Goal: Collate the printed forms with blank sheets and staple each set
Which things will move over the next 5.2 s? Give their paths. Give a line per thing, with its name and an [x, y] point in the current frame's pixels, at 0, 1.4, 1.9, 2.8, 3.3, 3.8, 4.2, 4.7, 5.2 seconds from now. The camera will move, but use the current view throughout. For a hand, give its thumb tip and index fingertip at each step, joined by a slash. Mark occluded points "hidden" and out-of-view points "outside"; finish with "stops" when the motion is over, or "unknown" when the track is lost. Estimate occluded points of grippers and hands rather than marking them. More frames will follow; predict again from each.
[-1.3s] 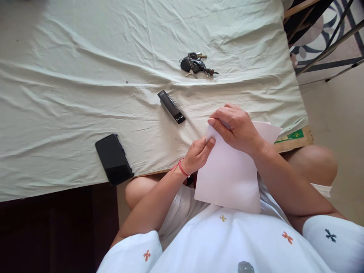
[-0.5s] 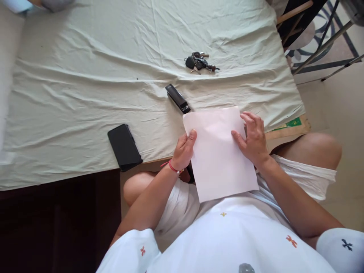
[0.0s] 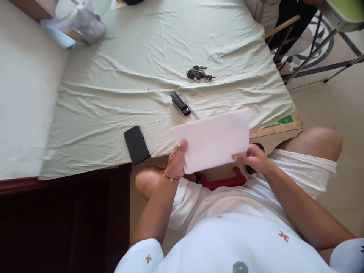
stack of printed forms and blank sheets: [215, 141] [214, 153] [223, 149] [215, 137] [214, 140] [215, 141] [216, 142] [215, 140] [213, 143]
left hand: [185, 139]/[189, 136] [185, 153]/[184, 151] [191, 106]/[188, 101] [187, 118]/[192, 111] [189, 123]/[191, 126] [193, 125]/[189, 129] [192, 126]/[192, 127] [186, 122]/[188, 125] [185, 121]/[185, 125]
right hand: [233, 157]/[230, 153] [229, 148]/[227, 152] [235, 141]/[232, 144] [236, 142]/[233, 140] [234, 142]/[231, 141] [232, 142]/[231, 143] [234, 142]/[231, 142] [233, 141]/[231, 139] [232, 140]/[230, 139]

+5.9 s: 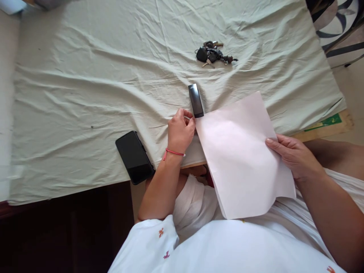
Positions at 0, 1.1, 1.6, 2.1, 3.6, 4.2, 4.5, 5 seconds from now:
stack of printed forms and blank sheets: [242, 156] [243, 154] [246, 156] [253, 159] [233, 135] [236, 121] [244, 117] [253, 122]
black stapler: [196, 101] [197, 101] [198, 101] [186, 103] [166, 104] stops
left hand: [193, 119]/[192, 119] [195, 114]/[201, 109] [191, 116]/[201, 107] [204, 119]/[202, 114] [205, 116]/[199, 111] [204, 104]/[201, 102] [206, 101]/[201, 98] [212, 98]/[205, 98]
right hand: [262, 140]/[258, 138] [264, 144]/[259, 140] [269, 148]/[264, 144] [277, 153]/[272, 149] [258, 111]/[253, 105] [251, 94]/[249, 94] [260, 84]/[256, 85] [260, 89]/[257, 94]

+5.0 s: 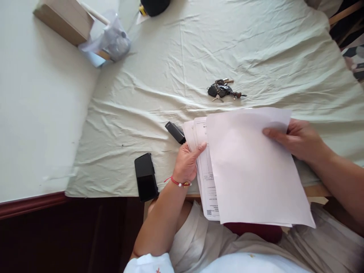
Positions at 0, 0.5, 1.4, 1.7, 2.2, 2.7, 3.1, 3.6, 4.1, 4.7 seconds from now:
stack of printed forms and blank sheets: [253, 167] [256, 163] [242, 167] [274, 158] [265, 151] [264, 156] [270, 144] [274, 144] [271, 153] [275, 153]
left hand: [208, 142]/[206, 136] [204, 136]/[207, 135] [213, 144]/[211, 139] [213, 147]/[211, 138] [219, 142]/[212, 134] [221, 139]/[214, 132] [217, 140]/[217, 136] [218, 139]/[216, 135] [220, 138]/[220, 134] [214, 135]/[220, 133]
right hand: [264, 131]/[263, 132] [274, 132]/[274, 132] [306, 108]/[298, 113] [294, 115]/[300, 106] [289, 119]/[293, 112] [281, 128]/[280, 115] [294, 119]/[300, 111] [301, 116]/[312, 101] [287, 124]/[293, 111] [290, 122]/[297, 107]

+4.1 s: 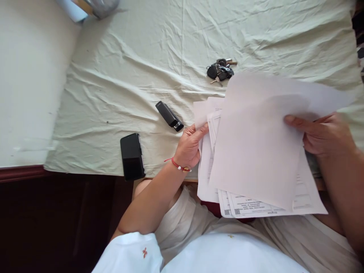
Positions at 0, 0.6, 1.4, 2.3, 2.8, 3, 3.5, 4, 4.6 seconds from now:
stack of printed forms and blank sheets: [262, 146] [266, 147] [268, 147] [266, 150] [267, 150] [268, 145] [284, 146] [286, 154] [271, 140]
left hand: [212, 124]/[213, 120] [207, 121]/[213, 120] [216, 123]/[221, 122] [215, 122]/[219, 120] [214, 121]/[219, 120] [216, 121]/[220, 120] [206, 119]/[210, 121] [208, 120]/[213, 119] [210, 121]/[213, 121]
right hand: [284, 118]/[293, 106] [287, 116]/[298, 101] [286, 117]/[298, 103] [283, 118]/[290, 107] [286, 116]/[294, 112] [290, 111]/[299, 108] [309, 100]/[316, 98] [314, 99]/[313, 100] [290, 112]/[302, 96]

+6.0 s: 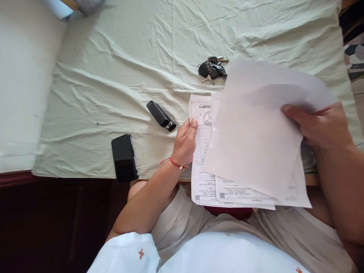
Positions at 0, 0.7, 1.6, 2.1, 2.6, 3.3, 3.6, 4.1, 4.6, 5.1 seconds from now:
stack of printed forms and blank sheets: [255, 136] [238, 152] [246, 137] [245, 136] [245, 136] [243, 141] [254, 134] [234, 147] [239, 149] [255, 153]
right hand: [282, 109]/[289, 105] [313, 92]/[311, 96] [274, 114]/[278, 109] [274, 114]/[278, 111] [274, 114]/[276, 110] [271, 117]/[272, 109] [284, 105]/[291, 99] [311, 94]/[312, 87] [310, 93]/[308, 94] [278, 114]/[278, 114]

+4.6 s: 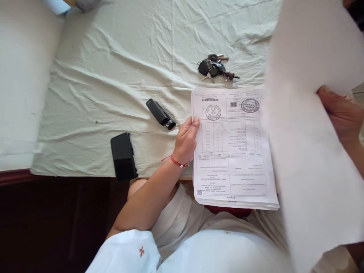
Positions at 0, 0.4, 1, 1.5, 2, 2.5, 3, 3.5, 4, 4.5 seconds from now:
stack of printed forms and blank sheets: [239, 147] [255, 151] [242, 144] [242, 147] [233, 145] [232, 150] [223, 173] [191, 187] [199, 201] [194, 202]
left hand: [202, 116]/[208, 114] [204, 116]/[210, 116] [203, 118]/[206, 117] [205, 118]/[209, 115] [206, 117]/[207, 113] [207, 120]/[210, 117] [194, 142]/[197, 140] [165, 160]/[168, 161] [170, 189]/[175, 180] [183, 242]/[187, 221]
right hand: [311, 91]/[309, 92] [278, 112]/[278, 112] [271, 118]/[272, 124] [269, 121]/[270, 128] [268, 126]/[286, 95] [232, 193]/[213, 180] [229, 217]/[210, 217] [230, 242]/[229, 226] [224, 221]/[221, 200] [219, 234]/[219, 212]

